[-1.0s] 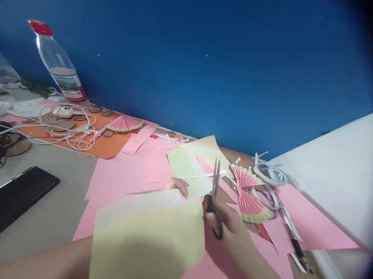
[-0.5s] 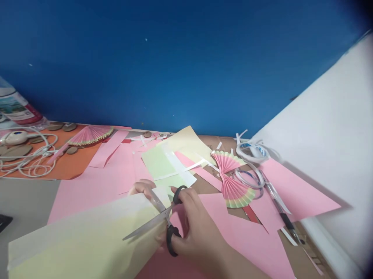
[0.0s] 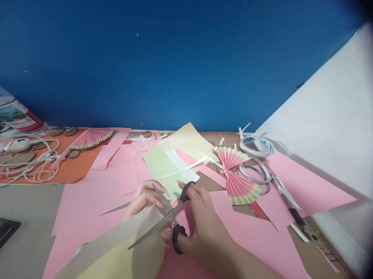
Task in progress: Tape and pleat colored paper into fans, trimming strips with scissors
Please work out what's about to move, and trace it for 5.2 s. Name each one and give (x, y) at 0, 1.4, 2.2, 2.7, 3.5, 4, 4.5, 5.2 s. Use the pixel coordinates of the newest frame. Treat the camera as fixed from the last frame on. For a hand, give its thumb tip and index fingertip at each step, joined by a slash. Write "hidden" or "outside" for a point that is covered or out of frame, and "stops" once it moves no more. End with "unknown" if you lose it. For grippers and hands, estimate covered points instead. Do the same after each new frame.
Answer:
black-handled scissors: (172, 215) (172, 206) (168, 209) stops
yellow paper sheet with taped edge: (122, 252) (125, 265) (140, 267) (143, 265) (143, 268) (143, 266) (145, 257) (144, 260)
left hand: (162, 206)/(163, 205) (154, 190)/(159, 199) (164, 199)/(148, 210) (166, 203)/(153, 213) (166, 204)/(155, 212) (166, 203)/(158, 213) (164, 198)/(153, 212) (164, 198)/(152, 210)
right hand: (178, 225)/(176, 188) (177, 219)/(177, 198) (180, 219)/(175, 204) (179, 215)/(180, 199) (182, 218)/(178, 198) stops

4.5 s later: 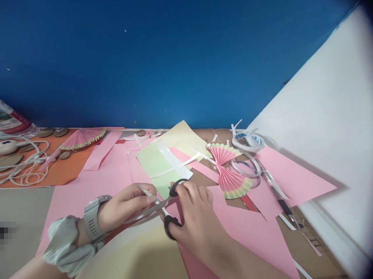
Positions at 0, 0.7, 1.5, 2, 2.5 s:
black-handled scissors: (161, 205) (163, 203) (166, 198) stops
left hand: (157, 194)/(146, 209) (157, 194)/(145, 207) (142, 165)/(146, 167) (143, 167)/(144, 165) (134, 166)/(146, 175)

